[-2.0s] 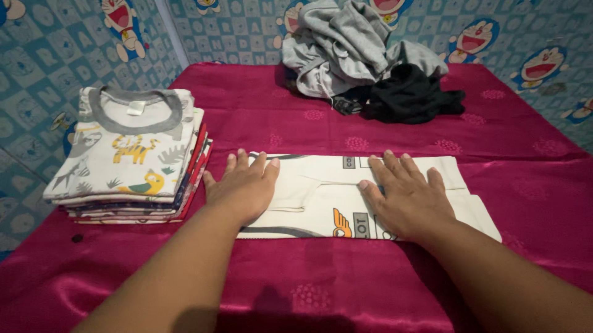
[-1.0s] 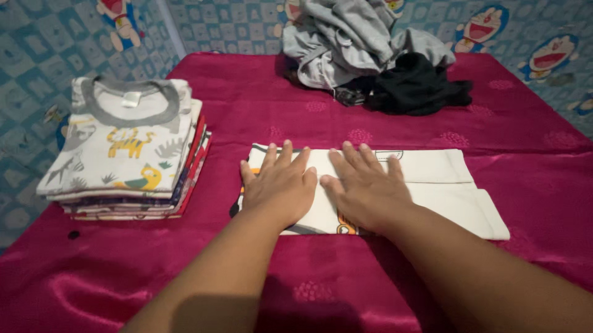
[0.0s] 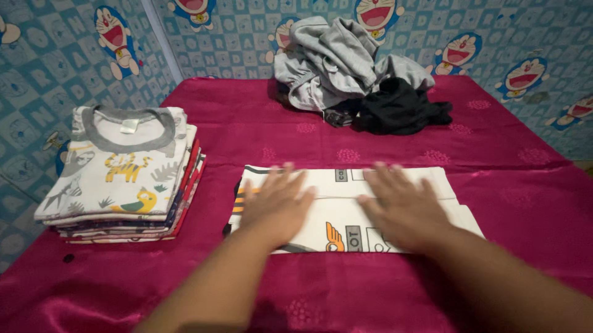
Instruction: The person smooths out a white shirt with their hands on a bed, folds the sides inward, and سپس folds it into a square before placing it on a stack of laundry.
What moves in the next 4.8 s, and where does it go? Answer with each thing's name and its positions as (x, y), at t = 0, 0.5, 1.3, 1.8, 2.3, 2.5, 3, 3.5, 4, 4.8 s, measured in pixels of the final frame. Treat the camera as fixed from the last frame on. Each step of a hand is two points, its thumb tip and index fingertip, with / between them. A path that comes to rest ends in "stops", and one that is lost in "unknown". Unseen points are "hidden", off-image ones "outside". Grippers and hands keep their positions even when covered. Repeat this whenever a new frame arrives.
left hand: (312, 193)/(301, 170) (322, 186)/(308, 158) (301, 248)/(286, 185) (245, 246)/(207, 227) (239, 217)/(227, 186) (308, 190)/(297, 159) (317, 199)/(301, 174) (318, 203)/(303, 179) (341, 196)/(327, 174) (310, 204)/(297, 177)
right hand: (363, 200)/(368, 169) (365, 194)/(372, 166) (352, 214)/(361, 180) (350, 215)/(360, 180) (346, 208)/(357, 176) (329, 208)/(336, 175) (388, 187)/(401, 160) (379, 196)/(391, 169) (352, 204)/(359, 173) (407, 191)/(424, 178)

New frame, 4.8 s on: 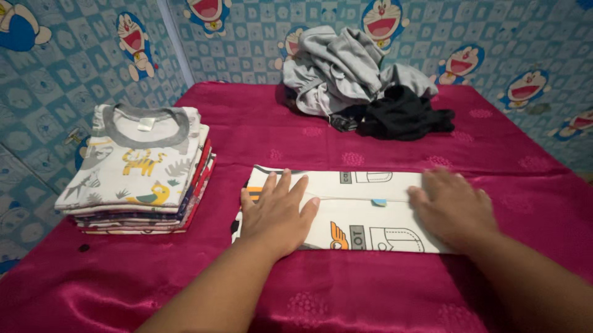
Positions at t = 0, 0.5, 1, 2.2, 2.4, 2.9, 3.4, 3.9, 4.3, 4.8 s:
white shirt with black collar and tie print: (357, 210) (355, 207) (376, 208) (312, 211) (315, 211) (312, 211) (321, 212) (316, 209) (325, 207) (319, 210)
left hand: (315, 200)/(302, 175) (343, 202)/(330, 173) (375, 210)/(367, 183) (281, 152)/(278, 138) (314, 187)/(307, 167) (302, 194)/(298, 170) (315, 201)/(297, 170) (307, 199)/(295, 169) (325, 198)/(320, 163) (301, 193)/(287, 169)
right hand: (409, 190)/(426, 179) (430, 184)/(439, 189) (466, 168)/(453, 181) (314, 204)/(324, 178) (319, 210)/(325, 180) (315, 191)/(322, 163) (330, 219)/(348, 176) (325, 218)/(328, 181) (336, 212)/(343, 179) (337, 210)/(341, 180)

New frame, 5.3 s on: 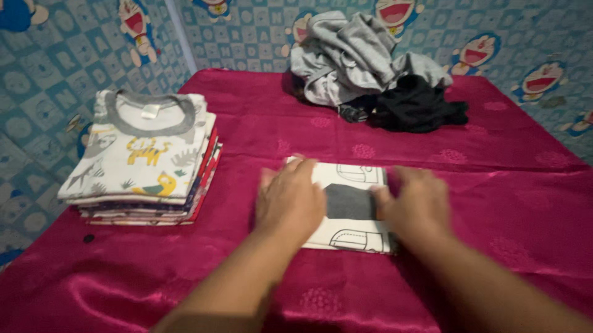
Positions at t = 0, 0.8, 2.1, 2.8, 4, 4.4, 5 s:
white shirt with black collar and tie print: (335, 205) (355, 201) (377, 192) (378, 197) (378, 196) (378, 197) (379, 203)
left hand: (319, 184)/(313, 164) (316, 154)/(348, 154) (386, 195)/(369, 159) (373, 200)/(344, 167) (379, 204)/(329, 169) (394, 198)/(367, 169) (370, 211)/(343, 180)
right hand: (369, 192)/(387, 175) (360, 175)/(342, 163) (386, 202)/(394, 163) (396, 184)/(405, 159) (387, 187)/(385, 161) (382, 209)/(390, 170) (407, 219)/(412, 183)

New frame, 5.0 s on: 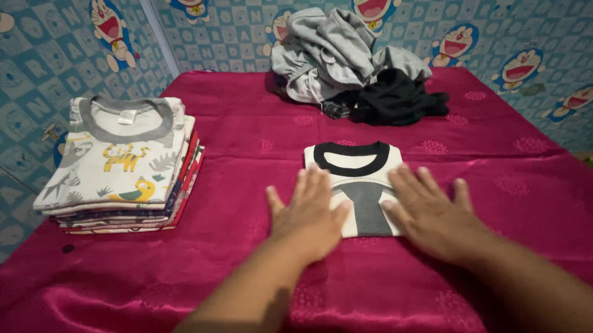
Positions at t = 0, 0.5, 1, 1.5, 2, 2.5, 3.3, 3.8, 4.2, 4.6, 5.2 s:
white shirt with black collar and tie print: (359, 190) (359, 174) (362, 175) (358, 172) (356, 173) (334, 157) (18, 125) (3, 133) outside outside (37, 102)
stack of folded shirts: (123, 177) (123, 177) (123, 177) (123, 177) (123, 177) (123, 177) (123, 177) (123, 177) (123, 177) (125, 200) (134, 159)
left hand: (349, 198)/(323, 168) (348, 184)/(319, 151) (352, 195)/(308, 137) (330, 185)/(309, 160) (334, 178)/(319, 168) (306, 144)/(313, 157) (45, 121)/(62, 111) (63, 148)/outside (86, 155)/(38, 150) (79, 156)/(12, 195) (109, 128)/(53, 159)
right hand: (388, 204)/(393, 168) (379, 181)/(390, 152) (378, 193)/(392, 139) (391, 175)/(399, 156) (385, 175)/(393, 178) (369, 146)/(359, 153) (125, 111)/(122, 94) (127, 129)/(166, 82) (100, 167)/(113, 120) (123, 225)/(74, 157) (144, 177)/(111, 124)

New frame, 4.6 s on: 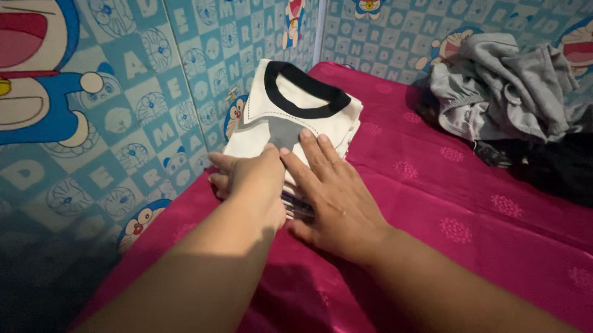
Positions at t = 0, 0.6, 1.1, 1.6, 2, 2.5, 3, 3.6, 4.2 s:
white shirt with black collar and tie print: (292, 125) (307, 99) (320, 88) (321, 78) (324, 78) (334, 78) stops
stack of folded shirts: (295, 199) (313, 163) (323, 144) (324, 133) (327, 132) (319, 125) stops
black long-sleeved garment: (561, 168) (561, 168) (561, 168) (561, 168) (561, 168) (561, 168) (561, 168) (545, 201) (519, 252)
left hand: (273, 144)/(206, 157) (295, 121)/(236, 132) (307, 103)/(255, 114) (310, 92)/(260, 103) (313, 94)/(266, 103) (333, 108)/(287, 113) (445, 148)/(401, 127) (543, 210)/(512, 168) (568, 322)/(542, 273)
right hand: (290, 226)/(284, 150) (308, 179)/(308, 121) (321, 156)/(322, 104) (326, 142)/(324, 93) (328, 141)/(327, 92) (373, 153)/(380, 92) (497, 191)/(518, 134) (592, 195)/outside (551, 289)/outside

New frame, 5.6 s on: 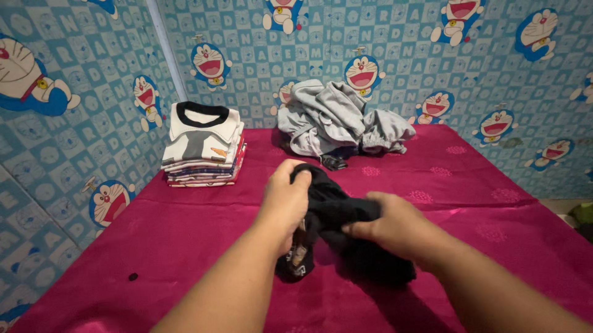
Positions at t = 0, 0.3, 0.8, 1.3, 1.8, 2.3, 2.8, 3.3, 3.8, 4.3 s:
black long-sleeved garment: (338, 220) (329, 184) (348, 238) (339, 223) (342, 211) (345, 214) (358, 239) (354, 238) (367, 245) (352, 234)
left hand: (307, 173)/(312, 171) (289, 173)/(295, 161) (326, 227)/(324, 210) (303, 172)/(300, 174) (297, 189)/(308, 196) (281, 186)/(289, 185) (299, 218)/(294, 228) (298, 214)/(302, 198) (322, 197)/(317, 181) (328, 223)/(321, 205)
right hand: (346, 230)/(356, 211) (392, 193)/(396, 165) (371, 245)/(382, 228) (417, 216)/(412, 203) (422, 205)/(450, 186) (399, 197)/(391, 202) (409, 226)/(416, 212) (385, 202)/(390, 195) (312, 236)/(311, 208) (359, 243)/(361, 212)

